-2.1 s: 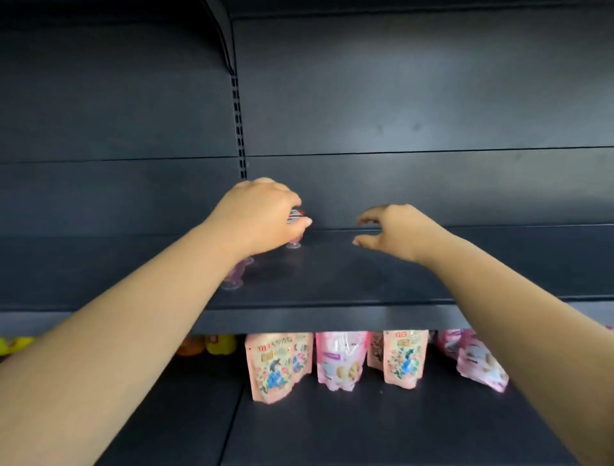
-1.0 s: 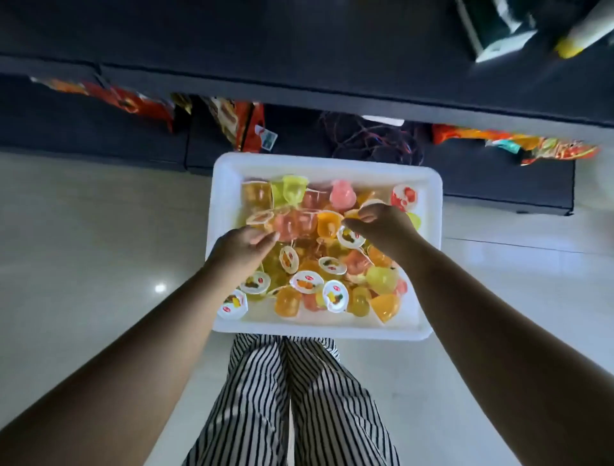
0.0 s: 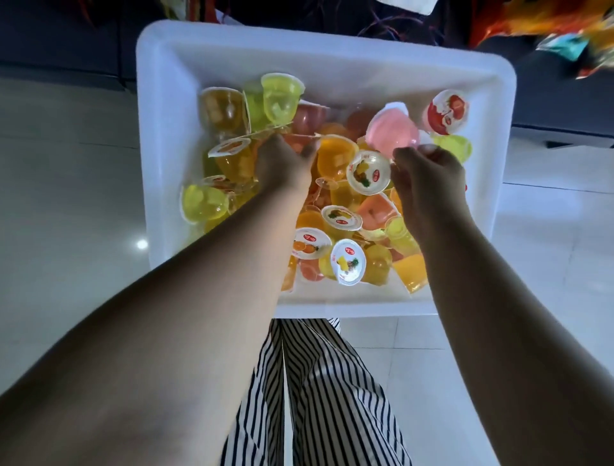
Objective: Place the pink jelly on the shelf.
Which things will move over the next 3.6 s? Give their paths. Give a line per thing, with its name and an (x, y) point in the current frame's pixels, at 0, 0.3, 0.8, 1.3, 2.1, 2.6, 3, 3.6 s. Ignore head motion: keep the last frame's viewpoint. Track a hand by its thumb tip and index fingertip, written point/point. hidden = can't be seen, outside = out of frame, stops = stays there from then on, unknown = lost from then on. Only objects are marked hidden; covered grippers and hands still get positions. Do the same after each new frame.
pink jelly cup: (391, 132) (409, 144) outside hidden hidden hidden hidden hidden
left hand: (316, 129)/(288, 136) (318, 129)/(300, 142) outside unknown
right hand: (391, 154)/(400, 159) (409, 164)/(429, 146) outside/(595, 7) unknown

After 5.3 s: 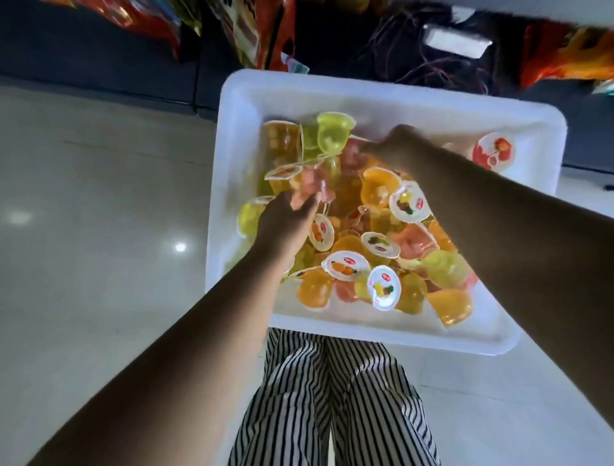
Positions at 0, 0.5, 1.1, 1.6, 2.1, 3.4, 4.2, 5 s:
pink jelly cup: (313, 183) (315, 190) (319, 159) hidden hidden hidden hidden hidden
pink jelly cup: (355, 154) (356, 155) (415, 130) hidden hidden hidden hidden hidden
right hand: (342, 144)/(368, 162) (336, 144)/(354, 154) (410, 135)/(411, 125) unknown

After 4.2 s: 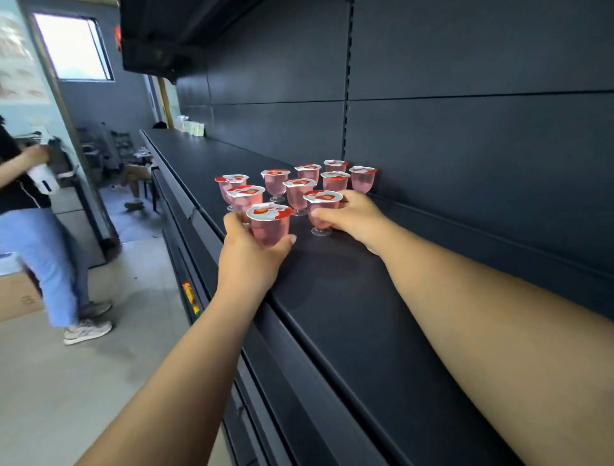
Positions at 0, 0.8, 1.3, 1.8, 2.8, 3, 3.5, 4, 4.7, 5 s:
left hand: (292, 231)/(253, 216) (295, 233)/(252, 216) outside/(115, 434) outside outside outside outside outside outside outside
right hand: (310, 211)/(319, 208) (316, 226)/(323, 213) outside/(153, 417) outside outside outside outside outside outside outside

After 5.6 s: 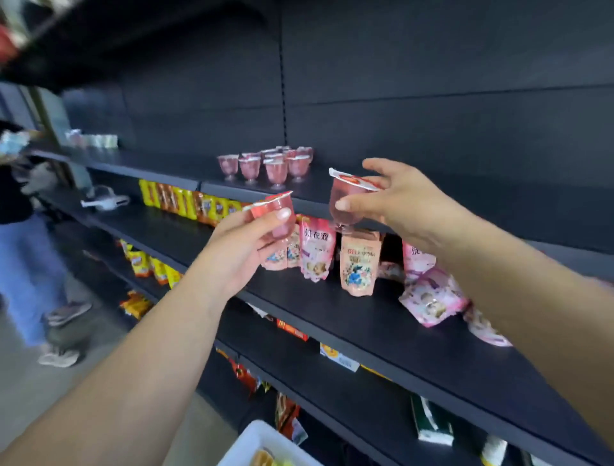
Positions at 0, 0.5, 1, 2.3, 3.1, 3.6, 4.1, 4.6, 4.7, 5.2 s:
pink jelly cup: (274, 215) (333, 164) (338, 165) (323, 158) (342, 153) hidden hidden hidden hidden hidden
pink jelly cup: (350, 197) (378, 170) (356, 160) (336, 155) (353, 149) hidden hidden hidden hidden hidden
left hand: (288, 213)/(288, 207) (347, 165)/(339, 155) (349, 170)/(341, 164) (332, 165)/(309, 160) (354, 180)/(336, 164) (325, 375)/(311, 361) outside outside outside outside
right hand: (332, 210)/(357, 163) (367, 176)/(373, 173) (347, 165)/(354, 164) (333, 161)/(336, 158) (359, 170)/(361, 163) (354, 369)/(351, 350) outside outside outside outside

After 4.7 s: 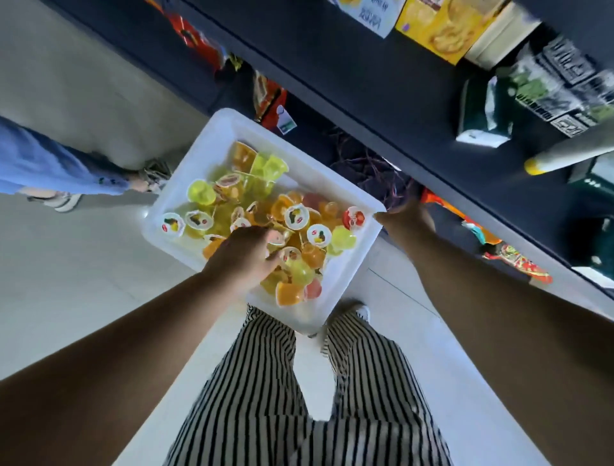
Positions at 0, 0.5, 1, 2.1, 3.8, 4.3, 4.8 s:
pink jelly cup: (353, 218) (353, 218) (345, 216) (276, 253) (169, 234) (170, 246) (156, 248)
left hand: (282, 246)/(277, 228) (295, 228)/(287, 217) (288, 236)/(280, 226) (282, 264)/(273, 245) (182, 242)/(170, 228) (179, 252)/(177, 238) (165, 254)/(177, 241)
right hand: (376, 212)/(390, 209) (339, 215)/(361, 210) (350, 214)/(366, 205) (293, 236)/(293, 243) (231, 255)/(238, 254) unknown

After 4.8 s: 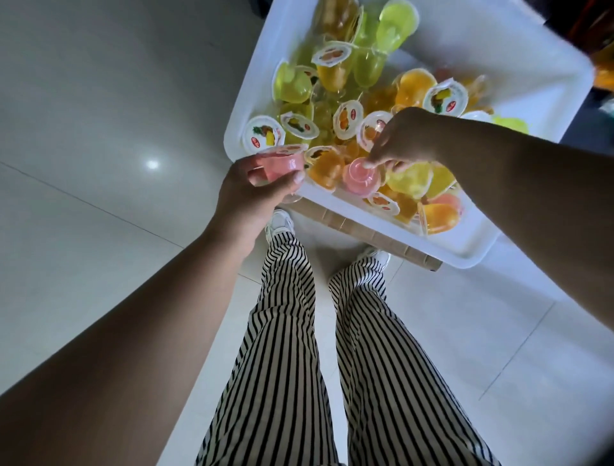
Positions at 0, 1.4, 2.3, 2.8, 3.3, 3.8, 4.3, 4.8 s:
pink jelly cup: (281, 164) (545, 45) hidden hidden hidden hidden hidden hidden
pink jelly cup: (362, 177) (520, 141) hidden hidden hidden hidden hidden hidden
left hand: (306, 170)/(297, 153) (610, 30)/(480, 73) unknown
right hand: (358, 163)/(362, 161) (536, 119)/(505, 127) unknown

